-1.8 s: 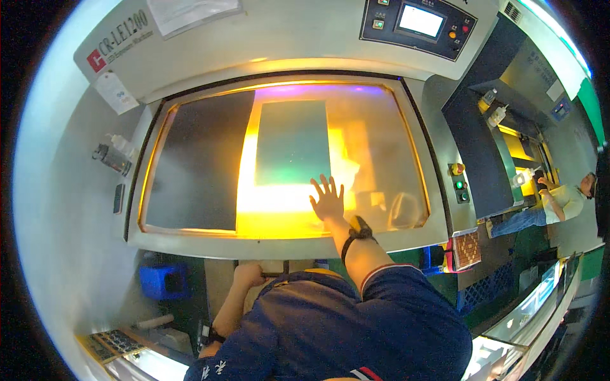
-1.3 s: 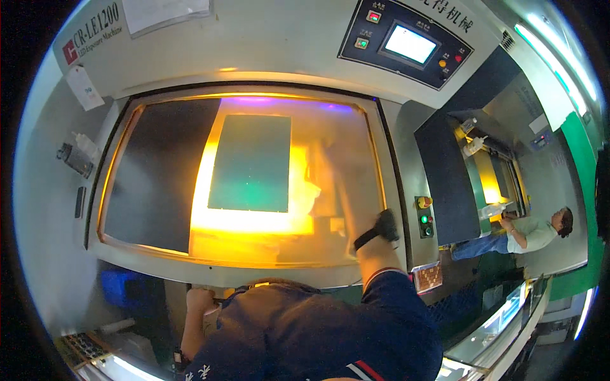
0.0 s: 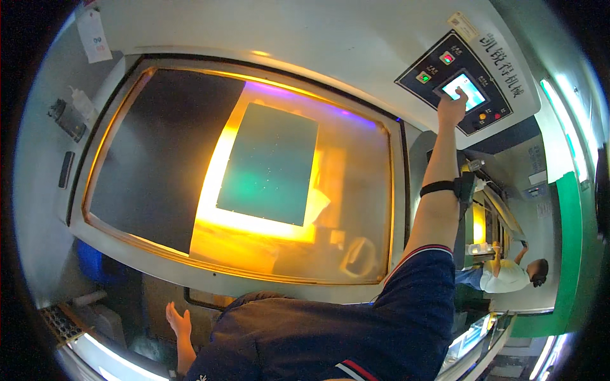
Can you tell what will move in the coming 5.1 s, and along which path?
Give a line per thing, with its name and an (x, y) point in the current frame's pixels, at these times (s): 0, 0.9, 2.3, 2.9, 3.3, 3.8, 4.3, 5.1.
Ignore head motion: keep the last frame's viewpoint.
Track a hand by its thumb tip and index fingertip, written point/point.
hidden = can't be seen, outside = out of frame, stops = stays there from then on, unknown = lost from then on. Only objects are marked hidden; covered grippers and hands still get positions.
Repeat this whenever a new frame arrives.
yellow squeegee: hidden hidden (259, 278) (278, 104) (278, 128) (274, 254) (294, 168) (292, 141)
left hand: (187, 313)/(172, 302) (190, 279)/(186, 273) (210, 256)/(216, 243) (248, 98)/(263, 91) (235, 122)/(248, 113) (211, 251)/(229, 232) (245, 161)/(262, 150) (256, 136)/(268, 127)
right hand: (448, 94)/(457, 89) (288, 304)/(304, 285) (301, 270)/(292, 256) (327, 121)/(317, 106) (314, 146)/(305, 128) (310, 265)/(299, 246) (335, 182)/(322, 166) (334, 161)/(322, 148)

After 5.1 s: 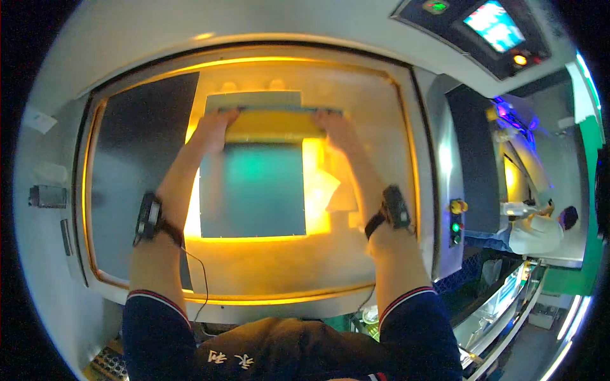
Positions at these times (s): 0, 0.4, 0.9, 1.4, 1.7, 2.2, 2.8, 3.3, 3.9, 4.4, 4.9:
yellow squeegee: (276, 125) (277, 299) (203, 349) (213, 341) (227, 312) hidden hidden (222, 279) (222, 279) (222, 279) hidden
exposure drawer with clear lid and black handle: (253, 176) (253, 176) (253, 176) (253, 176) (253, 176) (212, 189) (205, 180) (226, 120) (185, 107) hidden hidden
exposure drawer with clear lid and black handle: hidden hidden hidden hidden hidden hidden hidden hidden (217, 138) (218, 136) (192, 200)
left hand: (235, 128)/(246, 112) (215, 285)/(227, 263) (212, 365)/(196, 348) (220, 355)/(211, 343) (220, 301)/(218, 289) (222, 292)/(224, 289) (181, 302)/(186, 301) (202, 329)/(206, 329) (167, 315)/(171, 314) (137, 296)/(140, 295) (164, 318)/(166, 300)
right hand: (341, 133)/(322, 119) (334, 275)/(329, 251) (435, 236)/(460, 231) (403, 272)/(400, 266) (317, 333)/(313, 336) (268, 333)/(271, 333) (275, 301)/(279, 303) (272, 215)/(279, 220) (212, 182)/(211, 182) (226, 257)/(238, 250) (205, 322)/(226, 321)

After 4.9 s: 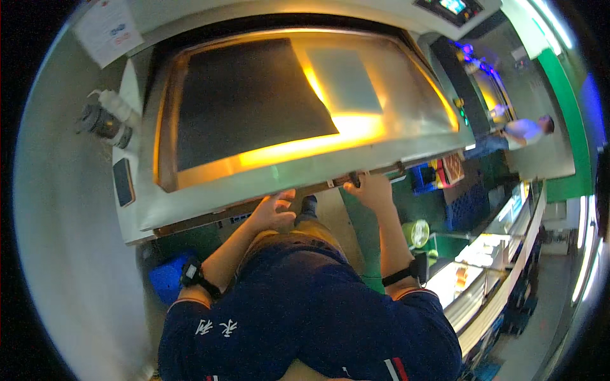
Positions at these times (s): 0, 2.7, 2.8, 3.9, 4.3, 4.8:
teal sheet: (343, 81) (359, 144) (361, 154) hidden hidden hidden
dark panel with pale border: hidden hidden hidden outside (397, 203) (252, 97)
left hand: (295, 213)/(294, 190) (301, 165)/(308, 142) (296, 164)/(304, 141) (386, 359)/(381, 360) (350, 209)/(352, 206) (253, 132)/(253, 135)
right hand: (347, 188)/(363, 181) (367, 184)/(369, 193) (366, 198)/(366, 206) (300, 352)/(292, 347) (331, 318)/(328, 320) (339, 225)/(342, 226)

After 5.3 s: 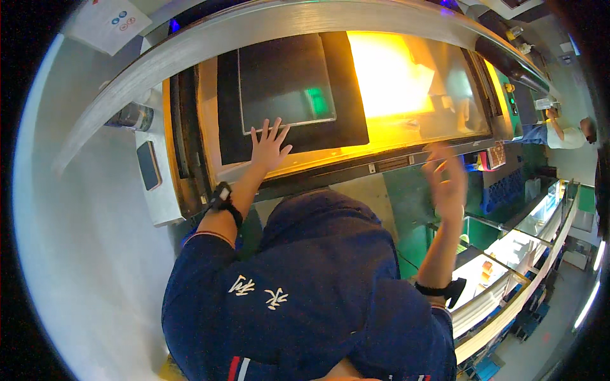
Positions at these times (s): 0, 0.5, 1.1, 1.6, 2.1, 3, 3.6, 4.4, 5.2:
yellow squeegee: hidden hidden hidden hidden hidden hidden hidden (409, 192) (343, 169)
exposure drawer with clear lid and black handle: (343, 95) (337, 69) (337, 75) (345, 83) stops
left hand: (290, 144)/(288, 124) (293, 144)/(283, 126) (313, 144)/(316, 137) (355, 143)/(326, 117) unknown
right hand: (431, 166)/(437, 151) (478, 105)/(488, 97) (381, 195)/(388, 187) (463, 87)/(462, 83) outside (471, 91)/(466, 92) (406, 162)/(406, 154) (409, 223)/(409, 219) (387, 164)/(373, 154)

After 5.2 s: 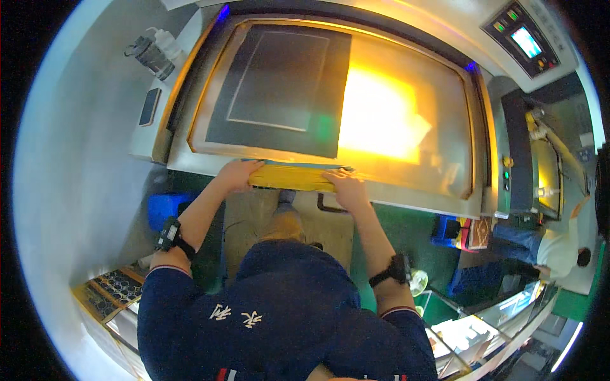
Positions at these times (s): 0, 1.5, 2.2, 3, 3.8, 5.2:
yellow squeegee: (295, 176) (271, 154) (310, 32) (300, 166) (366, 168) (329, 40)
exposure drawer with clear lid and black handle: (338, 105) (338, 105) (338, 105) (338, 105) (338, 105) (352, 108)
left hand: (252, 189)/(264, 163) (229, 161)/(246, 144) (278, 44)/(292, 36) (251, 168)/(272, 153) (312, 185)/(321, 163) (283, 59)/(292, 51)
right hand: (339, 187)/(328, 173) (313, 175)/(305, 154) (345, 55)/(338, 43) (333, 183)/(325, 166) (488, 190)/(506, 188) (352, 231)/(351, 230)

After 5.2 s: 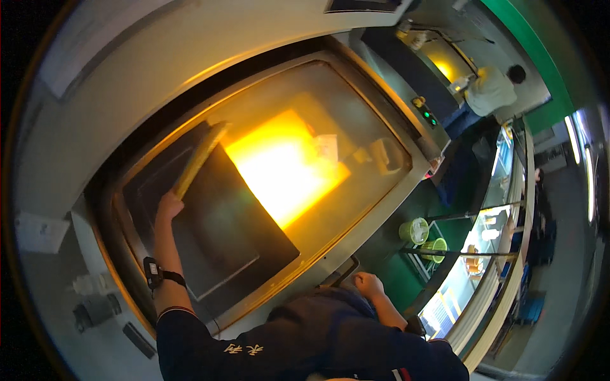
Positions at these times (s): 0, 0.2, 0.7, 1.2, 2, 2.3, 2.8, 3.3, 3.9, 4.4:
yellow squeegee: (200, 159) (236, 218) (264, 273) (266, 262) (295, 272) (295, 272) hidden hidden hidden hidden
teal sheet: hidden hidden hidden hidden (255, 108) (255, 108) (285, 142) (311, 170) (342, 202) (390, 371)
exposure drawer with clear lid and black handle: hidden hidden hidden (199, 115) (245, 152) (276, 170) (321, 196) (279, 135) stops
exposure drawer with clear lid and black handle: (267, 186) (259, 190) (234, 175) (228, 166) hidden hidden hidden hidden hidden hidden
left hand: (178, 202)/(177, 186) (205, 255)/(208, 231) (256, 298)/(243, 277) (250, 291)/(252, 272) (243, 244)/(261, 230) (284, 285)/(304, 276) (323, 354)/(359, 332) (321, 233)/(304, 206) (270, 261)/(261, 236) (338, 239)/(329, 215)
right hand: (357, 279)/(355, 277) (360, 265)/(364, 268) (345, 243)/(355, 246) (354, 266)/(363, 271) (390, 261)/(390, 264) (356, 259)/(358, 258) (328, 180)/(327, 163) (343, 168)/(357, 156) (366, 232)/(366, 235) (357, 377)/(353, 372)

